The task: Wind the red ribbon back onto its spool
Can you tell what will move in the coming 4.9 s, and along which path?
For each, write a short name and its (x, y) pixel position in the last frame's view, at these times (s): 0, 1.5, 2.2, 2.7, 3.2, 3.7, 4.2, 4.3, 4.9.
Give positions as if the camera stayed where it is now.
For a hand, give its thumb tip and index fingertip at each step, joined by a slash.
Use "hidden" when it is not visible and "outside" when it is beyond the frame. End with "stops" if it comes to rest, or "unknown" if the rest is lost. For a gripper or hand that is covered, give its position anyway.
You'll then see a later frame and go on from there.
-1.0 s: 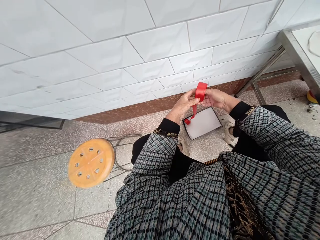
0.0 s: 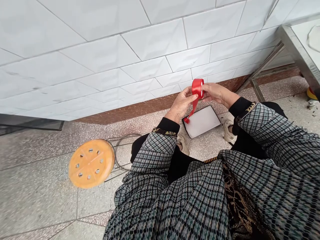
left hand: (199, 94)/(197, 88) (199, 95)/(199, 88) (199, 97)/(197, 87) (196, 95)/(196, 90) (201, 96)/(198, 88) (200, 89)/(206, 94) (206, 96)/(208, 96) (206, 99)/(208, 100) (208, 107)/(210, 104)
right hand: (194, 89)/(194, 87) (197, 89)/(196, 87) (195, 87)/(196, 89) (193, 88)/(197, 89) (197, 87)/(198, 85) (197, 90)/(199, 87) (197, 91)/(201, 88) stops

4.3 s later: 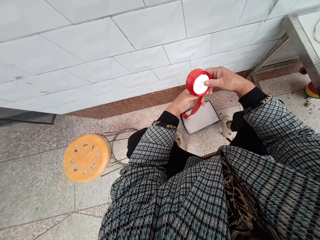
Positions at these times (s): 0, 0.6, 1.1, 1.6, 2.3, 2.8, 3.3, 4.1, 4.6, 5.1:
red ribbon spool: (198, 83) (199, 80) (202, 75) (201, 70) (203, 72) (205, 69) (204, 70) (205, 70) (208, 71) (205, 80)
left hand: (205, 94)/(207, 95) (207, 102)/(209, 99) (204, 94)/(207, 94) (206, 92)/(202, 84) (200, 86)/(203, 93) (195, 93)/(193, 93) (200, 99)/(205, 93) (202, 95)/(205, 90) (199, 91)/(199, 91) (197, 93)/(196, 93)
right hand: (197, 85)/(201, 82) (196, 81)/(201, 81) (199, 76)/(203, 79) (198, 67)/(201, 73) (198, 72)/(205, 76) (202, 69)/(207, 72) (200, 71)/(206, 72) (203, 70)/(207, 71) (207, 73)/(210, 72) (206, 85)/(208, 78)

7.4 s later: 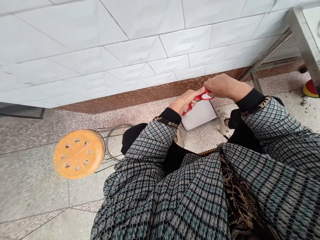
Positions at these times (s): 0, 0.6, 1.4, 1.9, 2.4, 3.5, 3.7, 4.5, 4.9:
red ribbon spool: (206, 94) (198, 78) (205, 81) (205, 90) (201, 81) (199, 84) (201, 86) stops
right hand: (205, 92)/(205, 90) (197, 81)/(196, 74) (206, 83)/(206, 80) (204, 91)/(204, 87) (198, 85)/(199, 80) (200, 76)/(201, 82) (197, 82)/(201, 84) (201, 88)/(199, 83) (202, 89)/(199, 85)

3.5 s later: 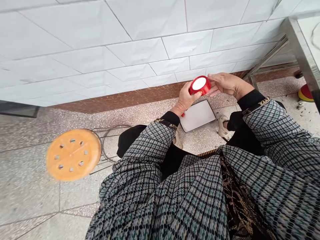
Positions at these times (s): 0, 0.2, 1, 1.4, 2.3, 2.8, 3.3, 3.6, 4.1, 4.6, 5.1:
red ribbon spool: (199, 86) (202, 88) (204, 88) (204, 88) (206, 84) (208, 88) (209, 95) (208, 99) (206, 88) (204, 93) (206, 87)
left hand: (203, 92)/(198, 81) (206, 97)/(198, 81) (200, 87)/(197, 84) (200, 87)/(198, 89) (194, 80)/(193, 89) (193, 85)/(186, 88) (197, 91)/(192, 93) (199, 91)/(194, 93) (196, 87)/(189, 90) (192, 77)/(188, 85) (195, 82)/(188, 89)
right hand: (201, 78)/(202, 84) (198, 83)/(201, 85) (201, 90)/(199, 85) (202, 91)/(199, 87) (204, 86)/(202, 81) (208, 90)/(206, 86) (209, 97)/(206, 93) (207, 100)/(206, 96) (205, 91)/(204, 86) (205, 95)/(204, 93) (202, 89)/(204, 85)

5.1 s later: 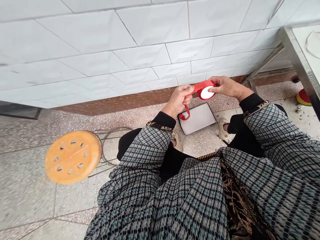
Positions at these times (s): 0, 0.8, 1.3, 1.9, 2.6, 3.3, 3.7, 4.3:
red ribbon spool: (206, 90) (206, 86) (204, 80) (202, 75) (201, 74) (201, 91) (205, 80) (203, 80)
left hand: (197, 86)/(189, 92) (199, 84)/(190, 93) (199, 83)/(193, 90) (196, 81)/(195, 77) (198, 81)/(199, 76) (199, 94)/(201, 90) (200, 80)/(197, 80) (198, 77)/(193, 77)
right hand: (203, 92)/(205, 89) (204, 87)/(204, 84) (205, 78)/(199, 77) (205, 75)/(199, 73) (205, 71)/(199, 70) (205, 92)/(196, 87) (207, 83)/(200, 76) (205, 84)/(202, 79)

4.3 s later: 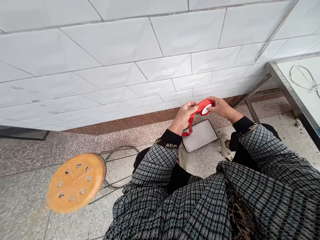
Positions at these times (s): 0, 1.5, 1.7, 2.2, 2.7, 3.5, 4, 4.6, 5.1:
red ribbon spool: (206, 107) (206, 103) (205, 104) (203, 111) (209, 100) (205, 102) (204, 106) (210, 100) (206, 103)
left hand: (201, 106)/(197, 105) (202, 103)/(200, 102) (202, 104)/(201, 108) (204, 109)/(200, 113) (203, 106)/(201, 111) (204, 107)/(199, 106) (205, 112)/(203, 108) (204, 106)/(200, 109) (204, 105)/(202, 113)
right hand: (207, 109)/(204, 104) (204, 105)/(203, 101) (203, 106)/(202, 104) (206, 111)/(199, 103) (208, 103)/(206, 100) (203, 105)/(203, 104) (202, 108)/(201, 106) (210, 102)/(210, 98) (204, 104)/(202, 106)

